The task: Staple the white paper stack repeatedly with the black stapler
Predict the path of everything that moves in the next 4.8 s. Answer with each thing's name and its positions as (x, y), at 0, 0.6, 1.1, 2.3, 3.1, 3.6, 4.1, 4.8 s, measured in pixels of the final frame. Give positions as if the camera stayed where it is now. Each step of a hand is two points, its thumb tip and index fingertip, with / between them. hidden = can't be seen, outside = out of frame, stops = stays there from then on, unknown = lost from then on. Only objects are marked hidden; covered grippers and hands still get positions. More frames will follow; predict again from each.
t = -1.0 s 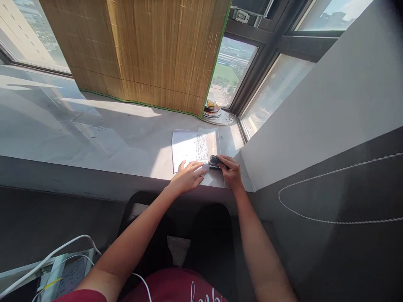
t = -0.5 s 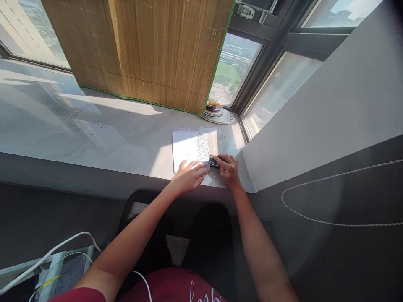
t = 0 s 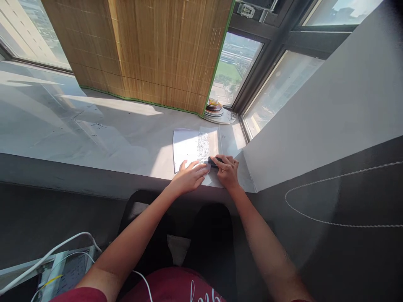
black stapler: (215, 163) (224, 161) (193, 145) (190, 154) stops
white paper stack: (192, 151) (193, 151) (194, 153) (210, 164) (147, 157) (184, 160) stops
left hand: (203, 177)/(209, 172) (203, 176)/(209, 171) (125, 144)/(119, 138) (113, 145)/(106, 139) (113, 145)/(106, 140) (125, 147)/(131, 145) (174, 155)/(177, 152) (170, 150)/(174, 148)
right hand: (220, 164)/(209, 158) (227, 163)/(227, 158) (195, 150)/(195, 147) (215, 143)/(215, 139) (157, 134)/(162, 127) (193, 139)/(193, 135) (193, 141)/(193, 145) (203, 151)/(198, 146)

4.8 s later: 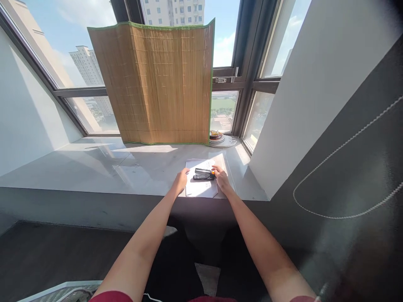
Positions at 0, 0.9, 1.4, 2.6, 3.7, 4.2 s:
black stapler: (204, 174) (204, 175) (182, 169) (202, 173) stops
left hand: (188, 174)/(191, 172) (177, 164)/(186, 167) (158, 170)/(175, 164) unknown
right hand: (214, 170)/(210, 167) (210, 170)/(209, 169) (187, 172)/(183, 172) (167, 174)/(167, 173) (224, 157)/(225, 157) (224, 166)/(233, 167)

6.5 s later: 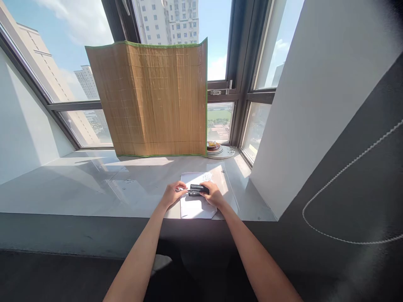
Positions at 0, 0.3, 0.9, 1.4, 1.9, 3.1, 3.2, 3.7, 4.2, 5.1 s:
black stapler: (198, 190) (199, 190) (200, 188) (198, 192) (201, 187) (225, 197) (225, 197) (222, 197) (222, 198) (230, 188)
left hand: (187, 190)/(186, 187) (188, 192)/(187, 189) (186, 189)/(184, 187) (188, 195)/(187, 188) (187, 191)/(186, 189) (214, 216)/(225, 209) (215, 216)/(225, 210) (216, 215)/(225, 209) (216, 214)/(224, 209) (173, 189)/(172, 185)
right hand: (201, 193)/(199, 187) (201, 193)/(199, 187) (203, 191)/(201, 184) (199, 195)/(197, 189) (203, 190)/(201, 184) (233, 200)/(222, 193) (233, 200)/(222, 193) (233, 200)/(222, 193) (236, 203)/(221, 196) (229, 190)/(233, 187)

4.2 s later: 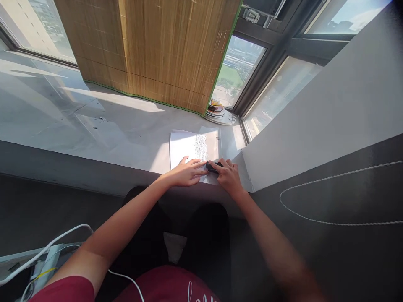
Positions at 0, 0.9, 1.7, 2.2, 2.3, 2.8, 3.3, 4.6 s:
black stapler: (213, 167) (231, 161) (217, 159) (207, 152) (207, 152) (207, 152) (207, 152) (195, 145)
white paper stack: (189, 152) (191, 156) (208, 162) (205, 163) (198, 159) (152, 147) (170, 152) (189, 155)
left hand: (199, 178)/(208, 175) (157, 144)/(157, 139) (152, 143)/(146, 137) (152, 145)/(147, 138) (151, 145)/(147, 138) (125, 141)/(121, 135) (124, 140)/(120, 134) (181, 162)/(176, 148)
right hand: (221, 172)/(208, 163) (219, 159)/(224, 157) (219, 147)/(217, 151) (207, 143)/(206, 139) (201, 141)/(200, 137) (158, 127)/(158, 122) (176, 133)/(179, 125) (196, 148)/(197, 145)

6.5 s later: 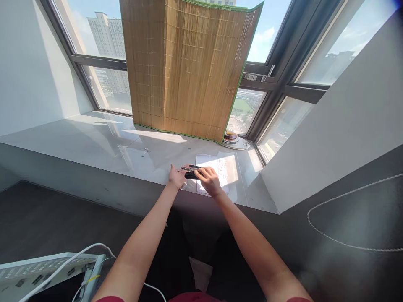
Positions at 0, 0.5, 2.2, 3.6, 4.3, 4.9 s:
black stapler: (192, 172) (215, 170) stops
right hand: (201, 174)/(194, 174) (215, 171)/(216, 169) unknown

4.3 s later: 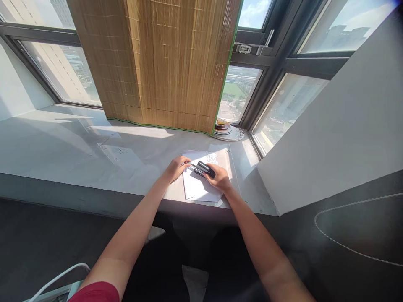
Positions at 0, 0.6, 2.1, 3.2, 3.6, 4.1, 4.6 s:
black stapler: (205, 170) (206, 171) (202, 177) (232, 183) stops
left hand: (189, 165)/(191, 164) (193, 169)/(193, 168) (194, 176)/(196, 166) (216, 198)/(225, 192) stops
right hand: (203, 174)/(203, 167) (205, 174)/(204, 168) (200, 179)/(198, 173) (236, 185)/(230, 177) stops

